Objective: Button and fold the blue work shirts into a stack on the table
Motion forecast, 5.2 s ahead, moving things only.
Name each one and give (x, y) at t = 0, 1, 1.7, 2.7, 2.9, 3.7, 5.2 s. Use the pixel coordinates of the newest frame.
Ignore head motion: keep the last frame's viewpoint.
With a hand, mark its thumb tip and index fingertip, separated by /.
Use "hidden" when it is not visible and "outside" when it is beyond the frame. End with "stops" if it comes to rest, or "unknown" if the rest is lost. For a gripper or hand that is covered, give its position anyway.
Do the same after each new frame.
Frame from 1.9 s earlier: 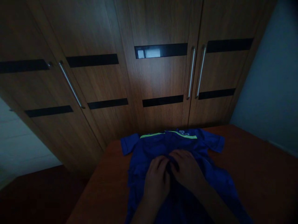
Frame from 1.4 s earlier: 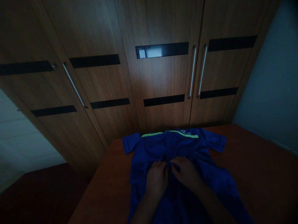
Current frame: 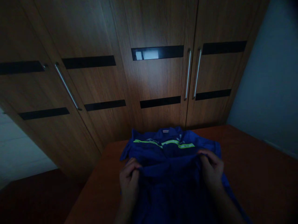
left hand: (139, 166)/(142, 173) (164, 174)/(168, 170) (161, 172)/(169, 174) (139, 166)/(143, 166) (143, 171)/(148, 163) (161, 173)/(166, 171) (161, 175)/(166, 175)
right hand: (200, 153)/(195, 153) (171, 168)/(167, 168) (170, 169)/(165, 166) (194, 154)/(190, 152) (187, 160)/(177, 154) (172, 166)/(167, 165) (171, 167)/(169, 170)

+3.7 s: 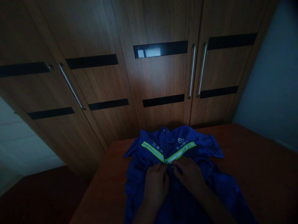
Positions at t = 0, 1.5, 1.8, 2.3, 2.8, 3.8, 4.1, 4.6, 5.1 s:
blue work shirt with reflective stripes: (173, 173) (174, 174) (174, 174) (175, 175) (175, 176) (168, 176) (169, 178) (162, 171) (155, 176)
left hand: (164, 173)/(170, 170) (164, 175)/(170, 174) (164, 174)/(170, 173) (165, 175)/(170, 176) (164, 176)/(170, 176) (124, 176)/(126, 171) (134, 188)/(133, 169) (125, 170)/(123, 161) (149, 185)/(142, 174)
right hand: (175, 166)/(170, 164) (175, 167)/(173, 170) (173, 168)/(169, 165) (172, 171)/(169, 166) (172, 169)/(171, 169) (200, 178)/(192, 160) (202, 173)/(200, 175) (204, 137)/(201, 134) (157, 149)/(145, 148)

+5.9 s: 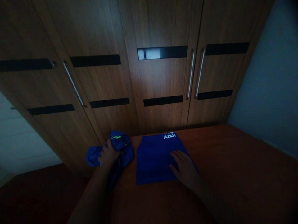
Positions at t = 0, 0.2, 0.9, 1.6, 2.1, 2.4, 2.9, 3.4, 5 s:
blue work shirt with reflective stripes: (162, 159) (163, 159) (169, 165) (172, 164) (173, 164) (173, 164) (173, 164) (173, 163) (187, 168)
left hand: (122, 147)/(111, 141) (123, 147)/(111, 138) (148, 159)/(143, 150) (159, 171)/(152, 150) (154, 168)/(154, 152) (141, 158)/(139, 152) (149, 163)/(150, 157) (160, 177)/(161, 156) (146, 188)/(149, 170)
right hand: (173, 165)/(171, 154) (171, 169)/(169, 158) (180, 170)/(179, 162) (162, 195)/(162, 163) (167, 175)/(158, 163) (171, 166)/(164, 157) (170, 163)/(167, 155) (161, 167)/(160, 157) (248, 160)/(247, 151)

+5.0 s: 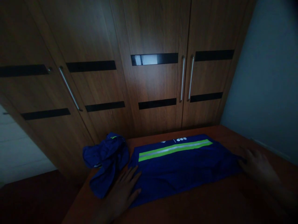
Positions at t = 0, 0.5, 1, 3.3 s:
blue work shirt with reflective stripes: (179, 168) (178, 168) (178, 161) (178, 165)
left hand: (139, 190)/(143, 172) (137, 170)/(139, 170) (142, 134)/(142, 130) (144, 159)/(146, 153)
right hand: (237, 159)/(236, 150) (219, 158)/(216, 157) (194, 123)/(193, 115) (213, 142)/(209, 137)

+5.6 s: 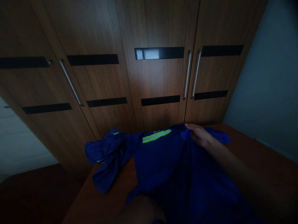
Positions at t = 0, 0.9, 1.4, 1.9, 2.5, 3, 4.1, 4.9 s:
blue work shirt with reflective stripes: (179, 169) (175, 167) (176, 167) (175, 167) (175, 168) (174, 168) stops
right hand: (183, 125)/(186, 129) (176, 138)/(179, 142) (179, 146)/(176, 150) (183, 142)/(183, 145) (169, 171)/(173, 181) (170, 159)/(178, 170) (168, 166)/(166, 169) (197, 172)/(194, 168)

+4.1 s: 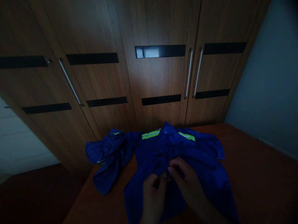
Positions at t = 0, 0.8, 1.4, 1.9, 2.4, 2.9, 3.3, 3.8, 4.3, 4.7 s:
left hand: (168, 174)/(168, 184) (144, 176)/(146, 181) (151, 178)/(152, 178) (163, 177)/(168, 178) (163, 178)/(171, 180) (160, 173)/(168, 171) (141, 169)/(146, 168) (156, 172)/(160, 165) (159, 163)/(164, 162) (158, 164)/(165, 163)
right hand: (170, 167)/(168, 170) (200, 173)/(197, 169) (193, 174)/(187, 165) (173, 175)/(169, 177) (174, 176)/(169, 172) (178, 171)/(172, 168) (197, 159)/(191, 156) (179, 164)/(171, 160) (170, 164)/(164, 162) (170, 166)/(163, 159)

